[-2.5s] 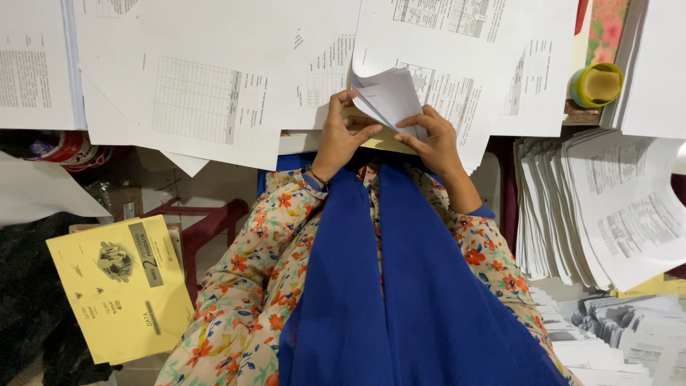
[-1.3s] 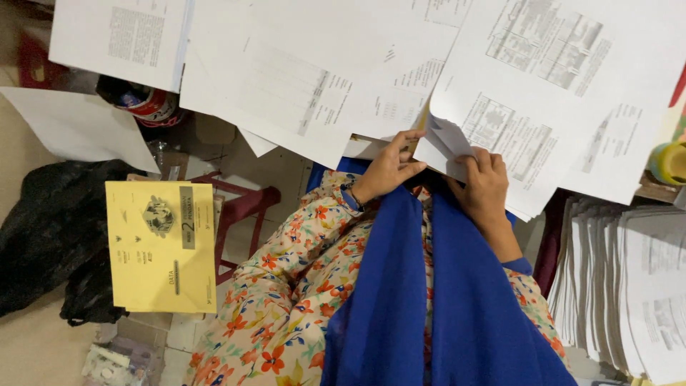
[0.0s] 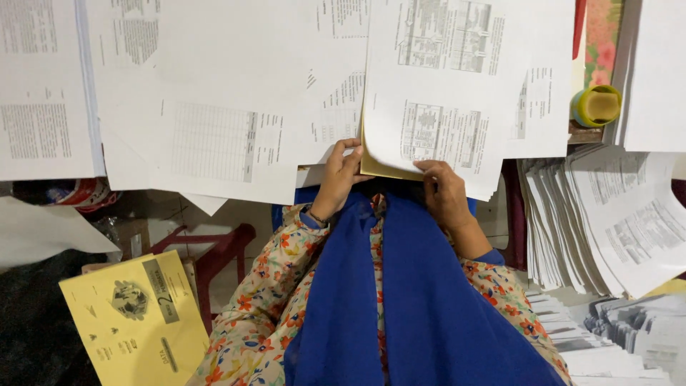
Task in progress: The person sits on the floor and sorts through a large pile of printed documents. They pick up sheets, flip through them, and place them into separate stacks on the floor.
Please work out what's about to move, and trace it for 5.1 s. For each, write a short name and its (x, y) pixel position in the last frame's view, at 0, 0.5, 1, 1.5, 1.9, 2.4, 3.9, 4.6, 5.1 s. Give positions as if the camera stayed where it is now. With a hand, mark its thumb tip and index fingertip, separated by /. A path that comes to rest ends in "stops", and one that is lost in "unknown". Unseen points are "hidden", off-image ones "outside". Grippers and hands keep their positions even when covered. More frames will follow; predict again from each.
stack of printed sheets with tables on the top page: (437, 86) (442, 84) (445, 81) (442, 79) (440, 73) (444, 65) outside stops
left hand: (358, 147)/(360, 144) (373, 129)/(366, 129) (375, 122)/(373, 126) (377, 113)/(374, 109) (372, 112)/(372, 109) (371, 113)/(371, 111) outside outside outside
right hand: (423, 173)/(423, 174) (467, 113)/(480, 105) (477, 87)/(498, 73) (477, 85)/(498, 72) (480, 86)/(499, 71) (484, 82)/(505, 65) (550, 18)/(565, 2) outside outside

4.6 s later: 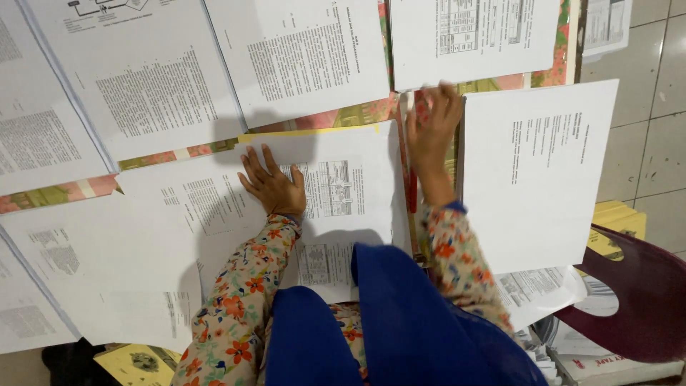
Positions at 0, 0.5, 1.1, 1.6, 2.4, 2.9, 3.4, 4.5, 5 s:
left hand: (293, 164)/(264, 145) (293, 162)/(264, 142) (291, 164)/(260, 145) (284, 166)/(254, 147) (282, 170)/(252, 149) (289, 170)/(258, 151) (289, 168)/(258, 149) (274, 180)/(258, 158) (217, 266)/(202, 254)
right hand: (410, 108)/(424, 92) (390, 68)/(413, 53) (390, 69)/(407, 59) (390, 71)/(409, 58) (276, 124)/(282, 106) (274, 125)/(285, 107) (273, 123)/(284, 106) (269, 123)/(282, 105) (259, 124)/(277, 105)

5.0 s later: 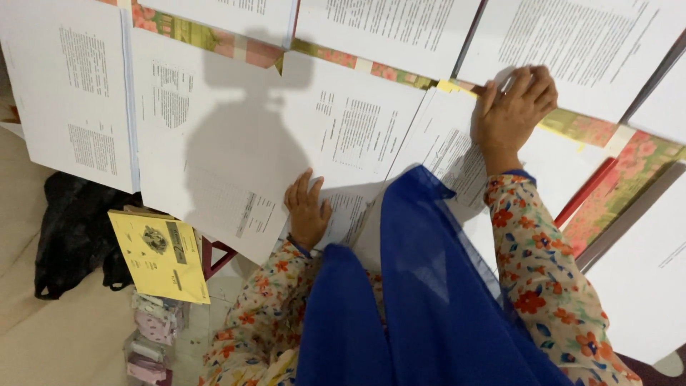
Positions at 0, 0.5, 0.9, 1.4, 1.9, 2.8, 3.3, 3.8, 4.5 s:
white sheet with a blank grid form: (241, 166) (241, 166) (241, 166) (236, 182) (287, 222) (399, 242) (374, 313) (255, 280) (225, 212)
white sheet with text paragraphs: hidden hidden hidden (305, 218) (220, 209) (219, 188) (196, 238) (169, 268) hidden
left hand: (328, 196)/(324, 177) (327, 204)/(322, 183) (320, 213)/(314, 196) (238, 248)/(240, 238) (245, 261)/(247, 272) (199, 236)/(201, 238) (201, 284)/(200, 278) (167, 302)/(206, 284) (191, 278)/(150, 202)
right hand: (489, 79)/(519, 70) (483, 103)/(512, 82) (312, 296)/(314, 298) (328, 289)/(331, 289) (291, 272)/(278, 266) (446, 323)/(459, 316) (422, 385)/outside (276, 355)/(272, 346) (368, 295)/(379, 295)

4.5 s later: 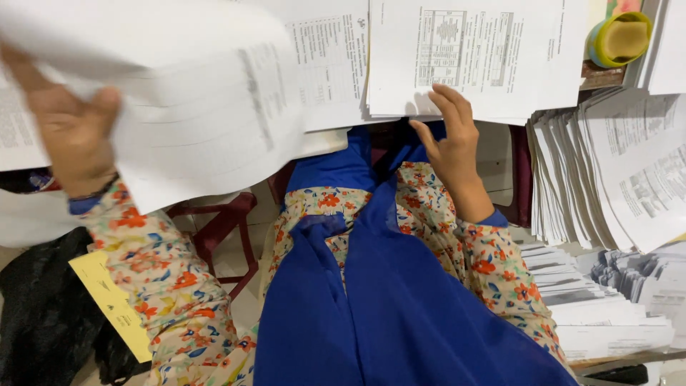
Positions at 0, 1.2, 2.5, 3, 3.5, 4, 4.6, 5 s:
stack of printed sheets with tables on the top page: (461, 43) (459, 53) (444, 45) (434, 52) (434, 45) (443, 44) (442, 38) (430, 40)
white sheet with a blank grid form: (177, 96) (234, 72) (250, 27) stops
left hand: (113, 85)/(30, 36) (165, 59)/(173, 30) (346, 38)/outside (331, 63)/(330, 43) (373, 107)/(365, 83) (411, 103)/(409, 59) (393, 97)/(393, 63) (390, 100)/(371, 69)
right hand: (412, 119)/(428, 95) (400, 100)/(409, 84) (493, 79)/(499, 56) (491, 82)/(495, 58) (491, 78)/(497, 52) (445, 88)/(448, 71) (521, 89)/(517, 104) (520, 83)/(515, 93)

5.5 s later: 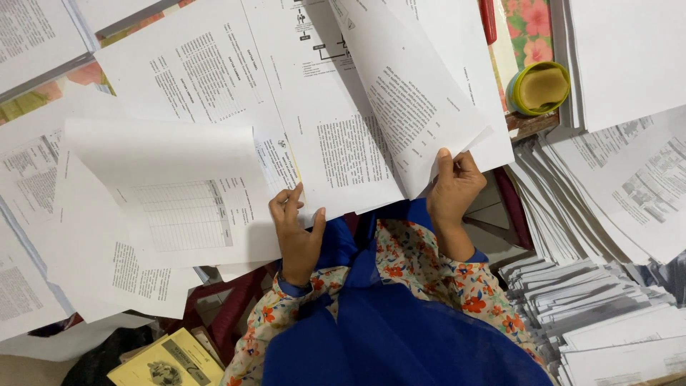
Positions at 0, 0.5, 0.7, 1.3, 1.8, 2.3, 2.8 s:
stack of printed sheets with tables on the top page: (370, 102) (373, 103) (365, 109) (358, 120) (345, 127) (364, 105) (363, 104)
left hand: (322, 210)/(301, 186) (319, 207)/(301, 187) (313, 202)/(302, 187) (311, 206)/(304, 196) (345, 187)/(349, 194) (327, 216)/(294, 184) (325, 220)/(304, 188)
right hand: (446, 154)/(442, 165) (443, 153)/(438, 163) (446, 154)/(443, 164) (436, 157)/(448, 173) (370, 195)/(377, 177) (433, 147)/(441, 142) (433, 146)/(442, 143)

